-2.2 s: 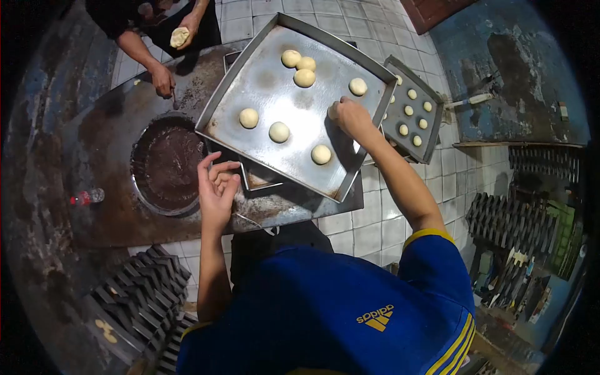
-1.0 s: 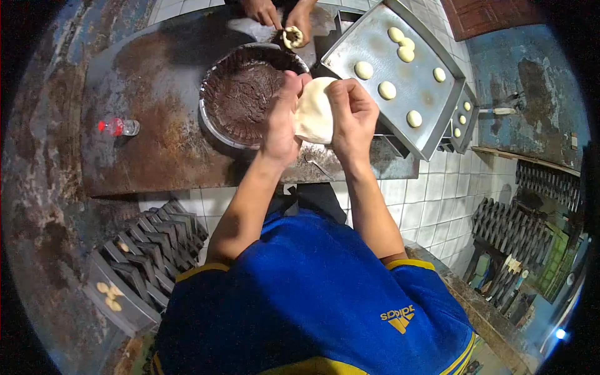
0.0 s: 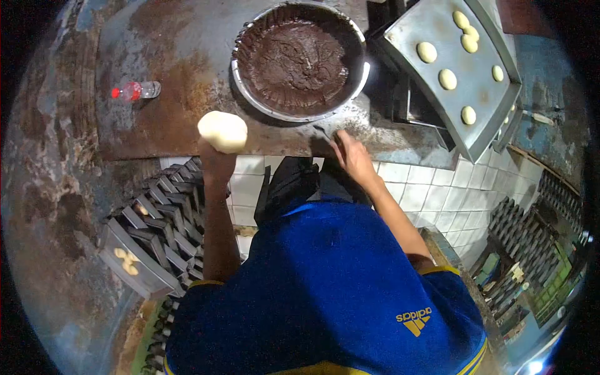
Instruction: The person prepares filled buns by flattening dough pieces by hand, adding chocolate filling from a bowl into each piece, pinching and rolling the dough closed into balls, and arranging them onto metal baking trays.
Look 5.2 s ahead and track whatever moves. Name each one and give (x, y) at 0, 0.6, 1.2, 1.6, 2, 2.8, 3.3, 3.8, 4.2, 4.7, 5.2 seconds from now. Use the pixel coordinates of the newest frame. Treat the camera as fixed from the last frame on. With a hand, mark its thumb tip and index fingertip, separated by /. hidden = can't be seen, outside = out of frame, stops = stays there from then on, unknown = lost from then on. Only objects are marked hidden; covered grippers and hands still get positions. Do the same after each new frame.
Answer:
pale dough ball: (223, 131) (210, 139) (225, 127) (253, 112) (277, 115) (310, 125) (334, 124) (406, 106) (495, 133) (493, 102) (489, 96)
metal spoon: (327, 137) (301, 101) (291, 103) (270, 115) (359, 140) (362, 145) stops
left hand: (241, 139)/(232, 127) (224, 147)/(206, 133) (233, 134)/(222, 121) (266, 118)/(255, 103) (289, 126)/(284, 115) (324, 142)/(328, 129) (343, 141)/(344, 119) (437, 121)/(417, 89) (532, 167)/(537, 140) (511, 113)/(515, 88) (500, 109)/(506, 77)
right hand: (339, 150)/(336, 136) (305, 100)/(303, 98) (294, 109)/(290, 105) (297, 144)/(275, 122) (362, 146)/(366, 141) (329, 169)/(338, 113) (361, 142)/(360, 114) (434, 117)/(415, 98) (503, 138)/(508, 120) (520, 145)/(520, 126) (497, 102)/(497, 93)

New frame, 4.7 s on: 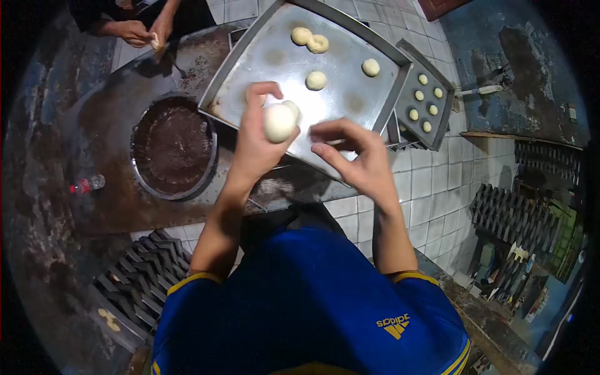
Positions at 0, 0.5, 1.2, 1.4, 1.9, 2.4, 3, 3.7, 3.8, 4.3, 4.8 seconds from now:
pale dough ball: (278, 123) (356, 100) stops
pale dough ball: (318, 43) (318, 43) (311, 42) (336, 63) (258, 118) (147, 194) (170, 205) (127, 213) (129, 214) (135, 210) (137, 198)
metal spoon: (254, 202) (254, 202) (254, 202) (254, 202) (254, 202) (254, 202) (237, 177) (218, 148) (219, 153) (187, 191) (228, 186)
left hand: (300, 121)/(279, 90) (339, 113)/(330, 71) (289, 110)/(277, 95) (289, 112)/(278, 98) (224, 95)/(251, 109) (114, 183)/(130, 185) (176, 220)/(161, 191) (133, 217)/(125, 209) (135, 219)/(125, 212) (139, 212)/(134, 203) (143, 202)/(138, 192)
right hand: (313, 156)/(311, 131) (358, 104)/(359, 92) (309, 46)/(314, 40) (333, 61)/(335, 58) (245, 136)/(250, 124) (124, 164)/(134, 168) (213, 185)/(234, 183) (197, 163)/(201, 163) (197, 165)/(202, 165) (145, 204)/(144, 204) (193, 212)/(187, 202)

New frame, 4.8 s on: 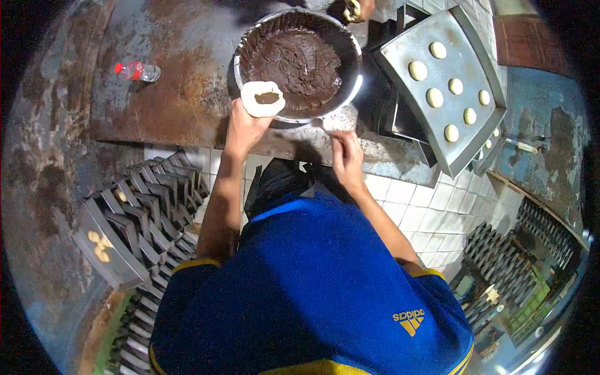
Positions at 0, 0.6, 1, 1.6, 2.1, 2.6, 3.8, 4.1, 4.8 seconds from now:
pale dough ball: (262, 98) (302, 114) (295, 103) (329, 96) (382, 80) (427, 101) (443, 60) (493, 108) (493, 108)
metal spoon: (327, 131) hidden hidden (352, 148) stops
left hand: (280, 107)/(270, 92) (313, 153)/(321, 129) (310, 117)/(320, 107) (371, 120)/(373, 106) (485, 117)/(476, 90) (533, 162)/(538, 135) (451, 117)/(443, 83) (406, 106)/(394, 84) (445, 124)/(444, 116)
right hand: (334, 145)/(333, 131) (311, 152)/(317, 107) (318, 149)/(331, 88) (394, 142)/(416, 87) (478, 132)/(463, 110) (525, 155)/(519, 133) (464, 69)/(477, 57) (529, 77)/(511, 60) (462, 127)/(463, 113)

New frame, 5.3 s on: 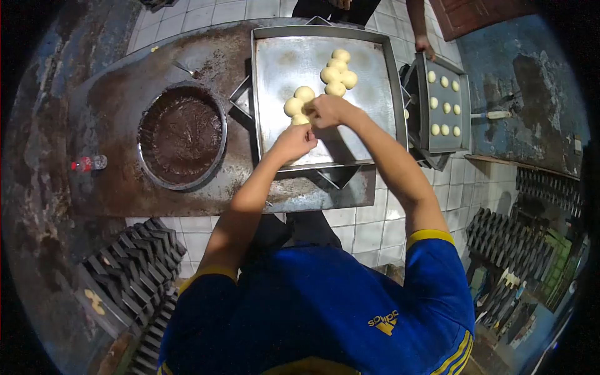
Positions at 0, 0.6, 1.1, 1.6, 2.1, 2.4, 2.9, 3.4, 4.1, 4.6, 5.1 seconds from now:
pale dough ball: (309, 111) (199, 164) (152, 206) (139, 197) (132, 203) (132, 203) (136, 198) (130, 190) (137, 207) (127, 200) (133, 191)
metal spoon: (267, 203) (267, 203) (252, 200) (237, 197) (196, 165) (185, 169) (151, 187) (227, 193) hidden hidden hidden
left hand: (317, 143)/(310, 140) (188, 133)/(211, 150) (178, 202)/(176, 169) (148, 200)/(142, 186) (141, 205)/(133, 193) (141, 206)/(131, 196) (148, 199)/(141, 193) (141, 189)/(141, 182) (149, 221)/(152, 199) (129, 194)/(140, 179) (139, 185)/(148, 174)
right hand: (313, 115)/(311, 108) (199, 180)/(205, 162) (133, 191)/(141, 186) (233, 208)/(233, 196) (194, 169)/(197, 167) (188, 169)/(183, 166) (150, 187)/(149, 186) (223, 204)/(224, 196) (143, 209)/(147, 195) (129, 213)/(122, 191) (139, 201)/(132, 177)

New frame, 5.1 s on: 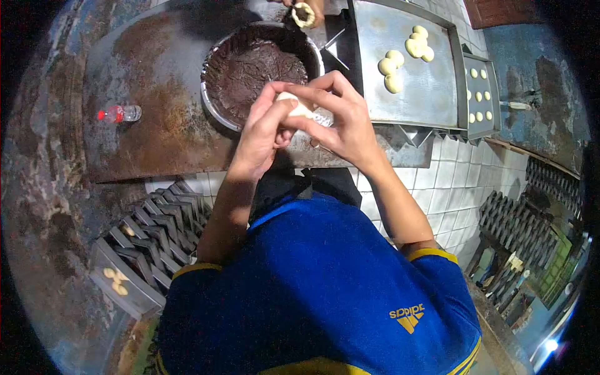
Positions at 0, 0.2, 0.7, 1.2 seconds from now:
pale dough ball: (292, 105) (326, 85) (452, 94) (447, 91)
left hand: (294, 101)/(294, 92) (333, 80)/(319, 67) (469, 105)/(468, 70) (452, 96)/(450, 76)
right hand: (296, 120)/(294, 86) (343, 89)/(331, 79) (459, 93)/(449, 80) (468, 109)/(466, 91)

